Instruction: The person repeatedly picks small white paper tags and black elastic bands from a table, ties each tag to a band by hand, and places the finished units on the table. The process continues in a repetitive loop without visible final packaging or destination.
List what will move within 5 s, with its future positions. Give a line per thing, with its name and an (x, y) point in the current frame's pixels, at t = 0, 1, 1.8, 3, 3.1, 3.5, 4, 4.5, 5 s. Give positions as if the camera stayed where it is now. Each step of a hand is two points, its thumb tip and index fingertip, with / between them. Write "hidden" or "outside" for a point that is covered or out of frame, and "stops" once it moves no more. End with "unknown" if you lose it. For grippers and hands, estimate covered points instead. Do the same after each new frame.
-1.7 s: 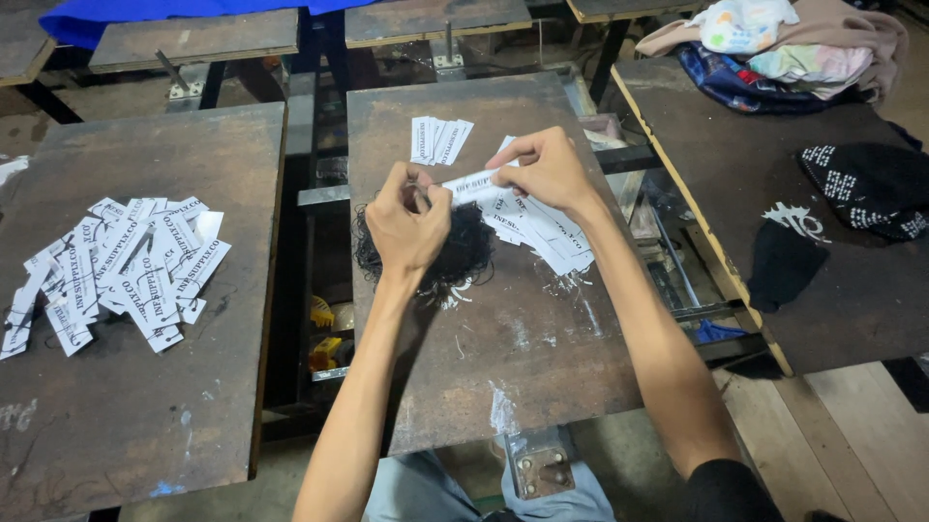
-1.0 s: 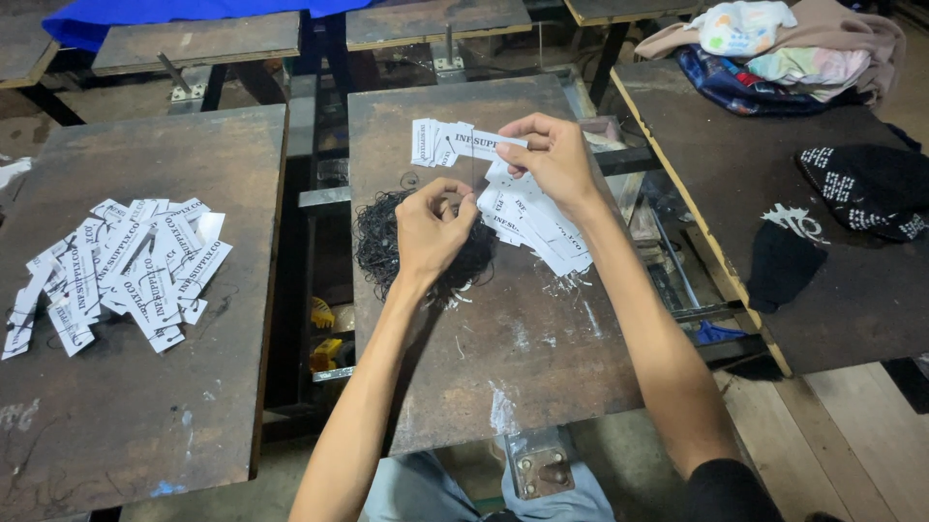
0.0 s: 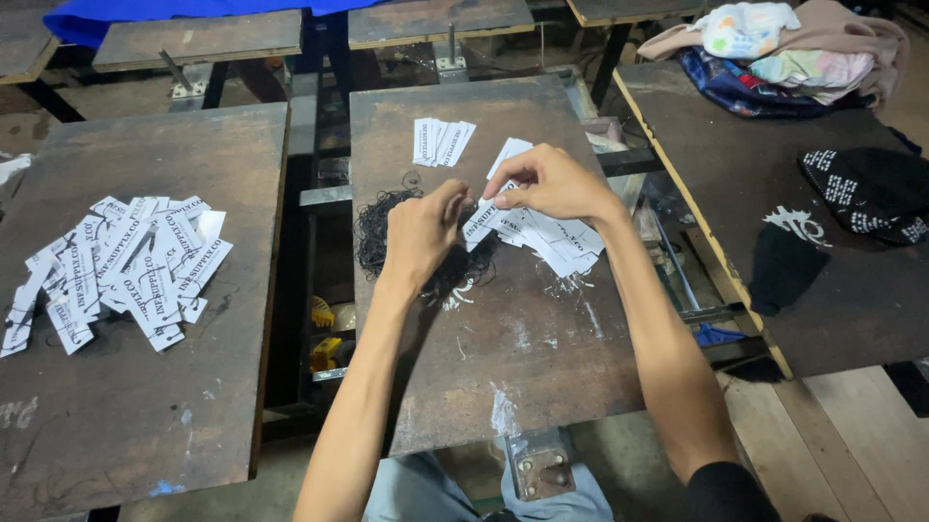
white paper tag: (491, 213) (466, 166) (450, 168) (434, 158) (413, 152) (158, 187) hidden hidden hidden
black elastic band: (467, 207) (464, 170) (454, 173) (437, 161) (416, 155) hidden hidden hidden hidden
left hand: (461, 198)/(467, 194) (477, 188)/(475, 189) (465, 187)/(469, 181) (447, 170)/(451, 169) (426, 161)/(431, 167) (181, 192)/(202, 216) (180, 178)/(191, 194) (428, 151)/(433, 151) (454, 187)/(457, 185)
right hand: (489, 208)/(480, 198) (477, 163)/(479, 150) (467, 174)/(473, 158) (460, 165)/(465, 150) (467, 153)/(472, 137) (486, 149)/(484, 144) (497, 149)/(498, 140) (491, 199)/(482, 184) (474, 204)/(475, 203)

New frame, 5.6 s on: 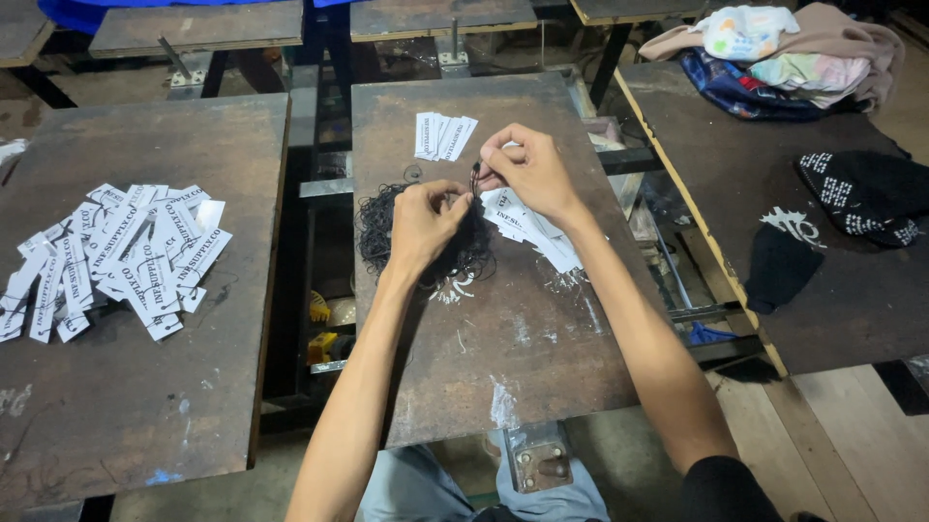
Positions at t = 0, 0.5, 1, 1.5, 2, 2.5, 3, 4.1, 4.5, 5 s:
black elastic band: (475, 180) (468, 170) (453, 166) (468, 168) (461, 180) (468, 183) (465, 217) (465, 192) stops
white paper tag: hidden hidden hidden hidden hidden hidden hidden (554, 203) (553, 195) (501, 191)
left hand: (470, 199)/(471, 195) (445, 181)/(444, 182) (411, 182)/(409, 187) (451, 166)/(482, 198) (442, 167)/(447, 167) (464, 168)/(476, 190) (448, 170)/(454, 168) (468, 180)/(462, 175) (464, 183)/(463, 172) (470, 189)/(469, 179)
right hand: (484, 150)/(480, 150) (489, 147)/(486, 147) (515, 125)/(512, 124) (499, 124)/(498, 125) (473, 179)/(470, 177) (475, 184)/(475, 184) (491, 253)/(484, 255) (542, 205)/(544, 183) (529, 191)/(540, 167) (480, 193)/(477, 162)

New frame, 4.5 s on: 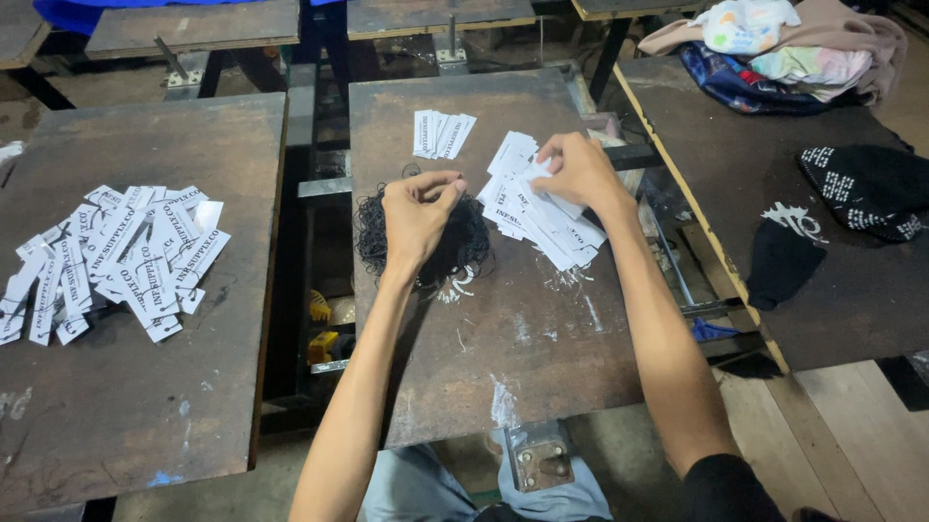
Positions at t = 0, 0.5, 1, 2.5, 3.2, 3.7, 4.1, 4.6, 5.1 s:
black elastic band: (463, 188) (469, 189) (466, 184) (445, 157) (472, 153) (472, 147) (470, 145) (458, 203) (462, 192)
white paper tag: (552, 191) (499, 188) (500, 184) (493, 159) (511, 125) (504, 117) (501, 122) (481, 207) (490, 195)
left hand: (462, 181)/(460, 170) (467, 186)/(467, 177) (465, 188)/(464, 176) (428, 156)/(436, 145) (447, 168)/(450, 163) (479, 189)/(476, 182) (466, 168)/(475, 168) (462, 174)/(457, 161) (453, 175)/(454, 177)
right hand: (528, 188)/(539, 164) (477, 191)/(474, 160) (485, 169)/(477, 165) (501, 172)/(497, 143) (516, 134)/(517, 112) (509, 125)/(517, 110) (510, 124)/(514, 113) (492, 194)/(488, 177) (500, 187)/(491, 174)

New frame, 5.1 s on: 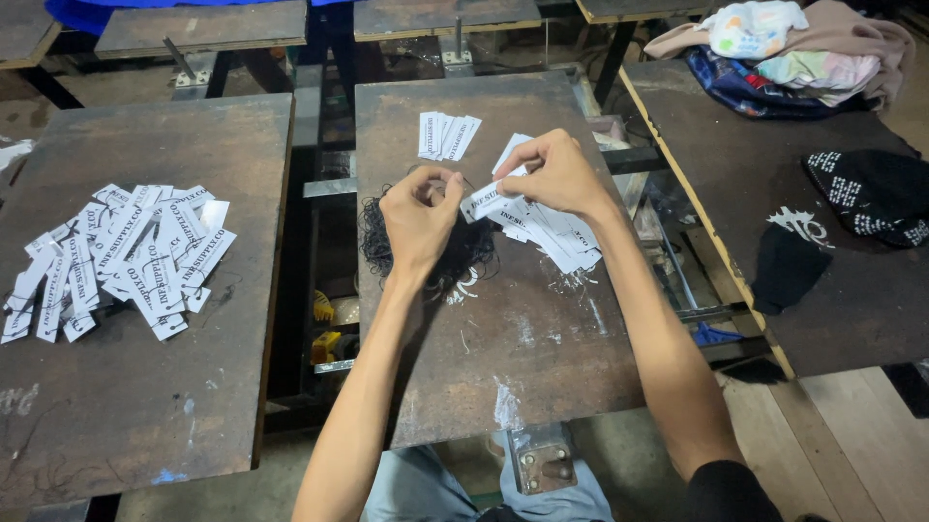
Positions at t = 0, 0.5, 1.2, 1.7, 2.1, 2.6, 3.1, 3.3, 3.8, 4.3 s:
black elastic band: (466, 194) (467, 172) (472, 163) (461, 199) (472, 207) (472, 184) (473, 163) (471, 161) (470, 155) (448, 161)
white paper tag: (493, 197) (491, 163) (482, 156) (476, 202) (494, 213) (484, 181) (476, 159) (473, 158) (470, 151) (454, 161)
left hand: (457, 177)/(458, 179) (478, 190)/(479, 187) (485, 189)/(490, 184) (447, 167)/(474, 183) (446, 158)/(490, 187) (482, 177)/(487, 156) (479, 184)/(481, 171) (476, 180)/(476, 165) (469, 175)/(467, 164) (474, 168)/(466, 160)
right hand: (504, 189)/(495, 176) (510, 165)/(506, 152) (496, 158)/(500, 148) (489, 194)/(491, 181) (494, 213)/(487, 200) (500, 185)/(497, 174) (485, 166)/(485, 154) (481, 162)/(487, 149) (472, 153)/(484, 146) (467, 164)/(478, 150)

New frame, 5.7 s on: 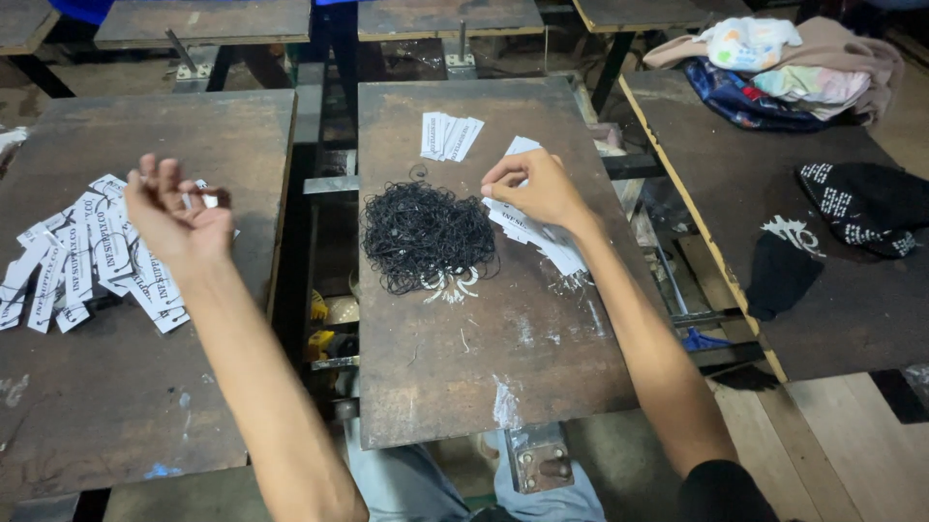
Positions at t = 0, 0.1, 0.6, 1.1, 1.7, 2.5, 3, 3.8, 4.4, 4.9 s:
black elastic band: hidden hidden (478, 188) (478, 187) (482, 174) (468, 209) (471, 231) (459, 188) (456, 194) (472, 199)
white paper tag: hidden hidden hidden hidden hidden hidden hidden (544, 203) (546, 198) (516, 181)
left hand: (142, 174)/(144, 163) (179, 150)/(197, 151) (437, 167)/(441, 159) (465, 198)/(468, 183) (449, 194)/(454, 179) (441, 166)/(457, 164) (445, 173)/(449, 145) (468, 187)/(462, 173) (468, 198)/(461, 166) (473, 201)/(471, 188)
right hand: (481, 189)/(481, 190) (482, 194)/(479, 189) (487, 187)/(480, 177) (487, 168)/(484, 160) (502, 149)/(496, 141) (488, 238)/(480, 233) (496, 264)/(485, 262) (531, 199)/(535, 183) (548, 183)/(545, 174) (521, 163)/(503, 160)

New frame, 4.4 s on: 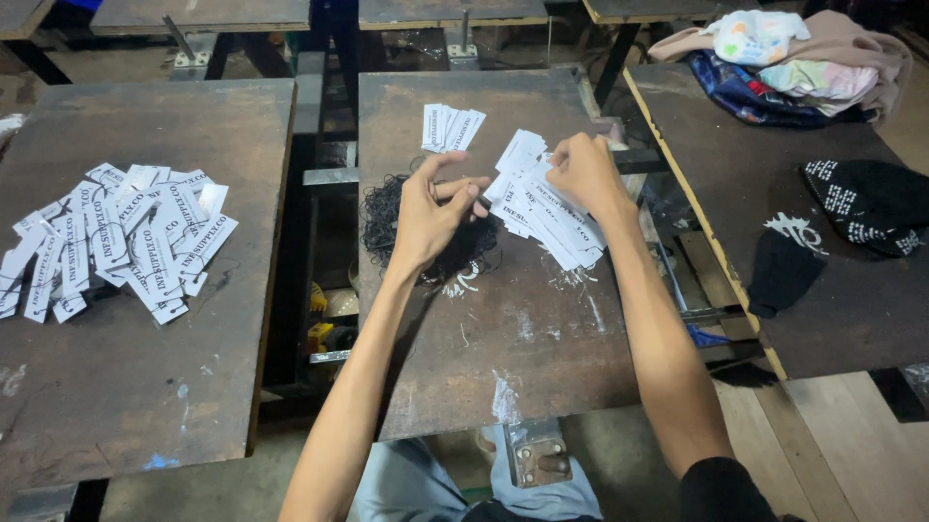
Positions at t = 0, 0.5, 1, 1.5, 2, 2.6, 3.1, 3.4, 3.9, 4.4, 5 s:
black elastic band: (462, 186) (477, 191) (470, 181) (470, 183) (470, 184) (469, 185) (474, 182) (456, 171) (447, 153) (452, 146) (467, 150)
white paper tag: (552, 191) (522, 173) (505, 175) (506, 176) (504, 183) (506, 191) (505, 188) (492, 186) (499, 163) (515, 131) (498, 129)
left hand: (474, 190)/(466, 157) (478, 193)/(476, 180) (467, 186)/(462, 169) (465, 189)/(465, 172) (471, 189)/(473, 180) (470, 189)/(478, 176) (478, 187)/(478, 178) (455, 165)/(461, 158) (422, 148)/(429, 138) (408, 149)/(420, 148) (477, 181)/(474, 170)
right hand: (554, 176)/(551, 167) (527, 155)/(509, 152) (506, 172)/(493, 145) (509, 172)/(493, 146) (498, 178)/(482, 154) (496, 187)/(479, 166) (490, 186)/(476, 165) (490, 192)/(482, 164) (510, 175)/(501, 151) (530, 146)/(520, 124) (515, 137)/(518, 119)

